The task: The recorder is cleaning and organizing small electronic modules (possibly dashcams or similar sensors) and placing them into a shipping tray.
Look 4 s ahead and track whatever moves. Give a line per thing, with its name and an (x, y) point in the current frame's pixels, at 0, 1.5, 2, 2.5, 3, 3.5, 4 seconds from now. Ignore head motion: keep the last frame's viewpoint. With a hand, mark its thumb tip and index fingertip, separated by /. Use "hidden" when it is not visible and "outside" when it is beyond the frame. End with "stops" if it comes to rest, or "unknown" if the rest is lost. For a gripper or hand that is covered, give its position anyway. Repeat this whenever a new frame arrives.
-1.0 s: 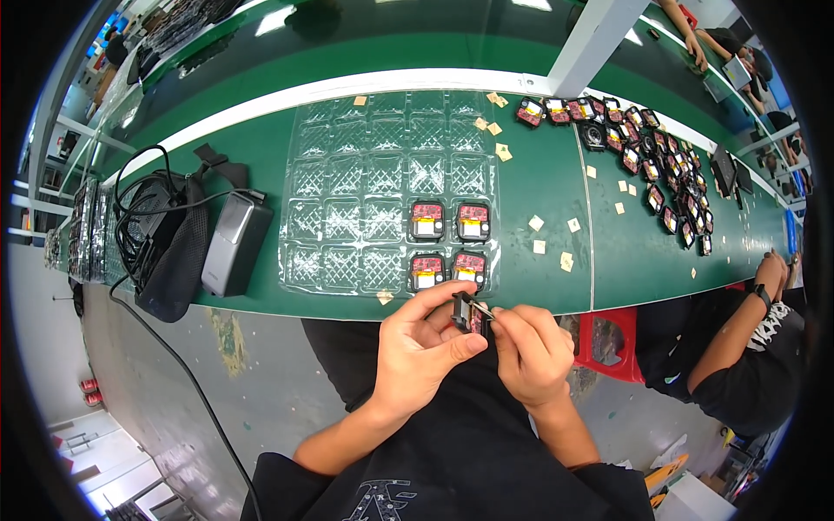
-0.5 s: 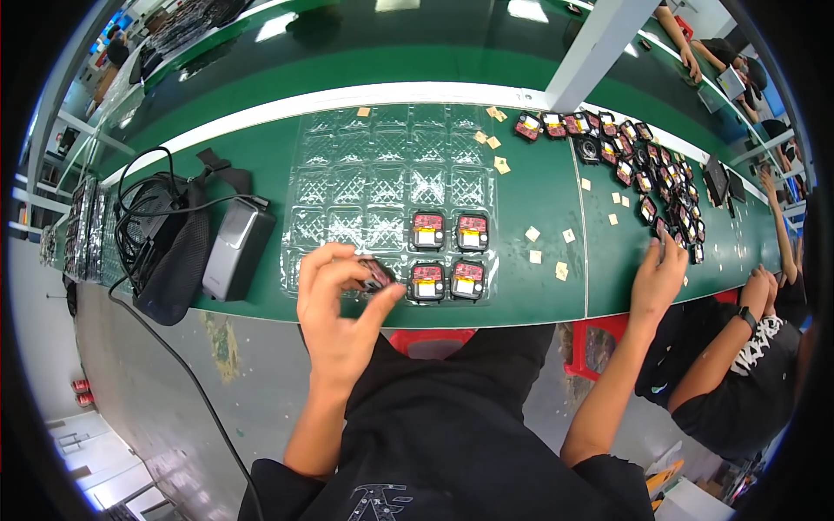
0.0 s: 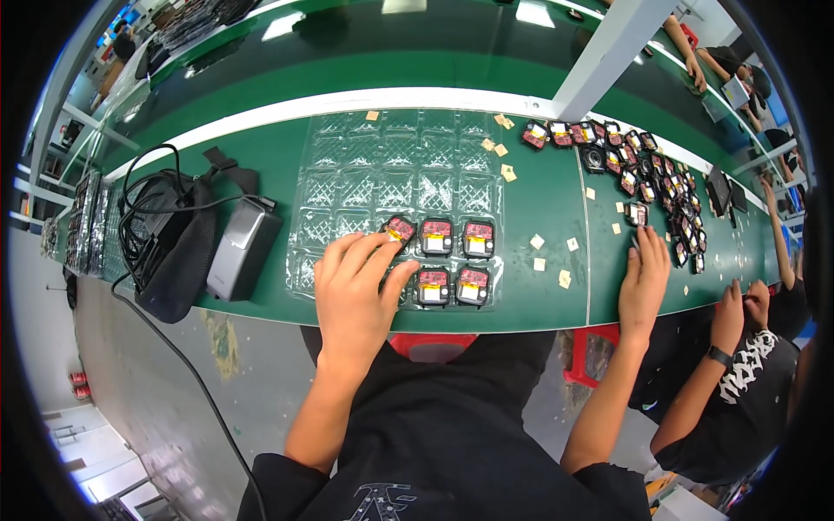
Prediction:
black module with red and yellow label: hidden (567, 270) (484, 322) (470, 323) (472, 330) (471, 328) (464, 331)
metal tweezers: hidden hidden (488, 375) (482, 318) (483, 323) (484, 321) (476, 325)
left hand: (406, 266)/(396, 247) (400, 268)/(410, 247) (479, 349)/(479, 289) (467, 345)/(467, 291) (472, 352)/(473, 298) (472, 346)/(473, 298) (466, 350)/(464, 300)
right hand: (637, 251)/(642, 229) (555, 289)/(577, 259) (475, 383)/(522, 301) (501, 333)/(500, 315) (497, 335)/(496, 319) (501, 334)/(499, 316) (492, 344)/(488, 323)

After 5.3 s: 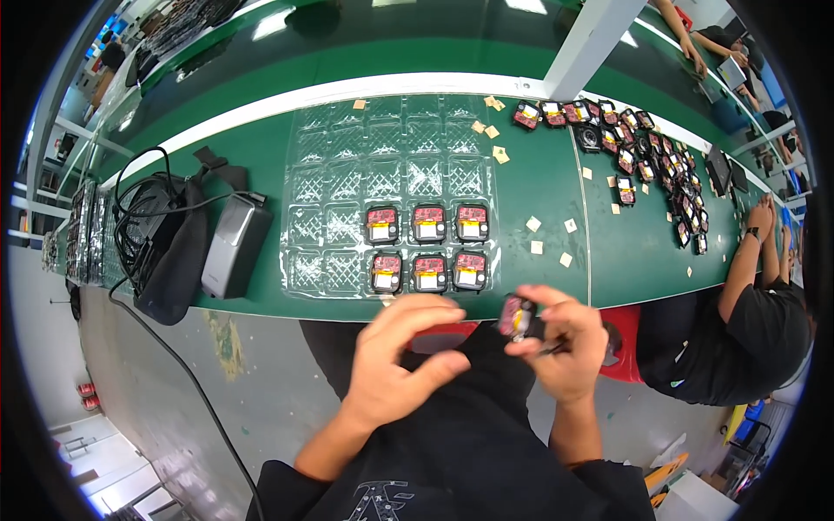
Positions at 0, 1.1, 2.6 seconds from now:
black module with red and yellow label: (519, 319) (442, 329) (338, 285)
metal tweezers: (553, 349) (477, 322) (555, 265)
left hand: (467, 360)/(453, 314) (462, 363)/(456, 293) (368, 297)/(350, 285)
right hand: (499, 343)/(546, 312) (479, 332)/(492, 309) (558, 274)/(563, 268)

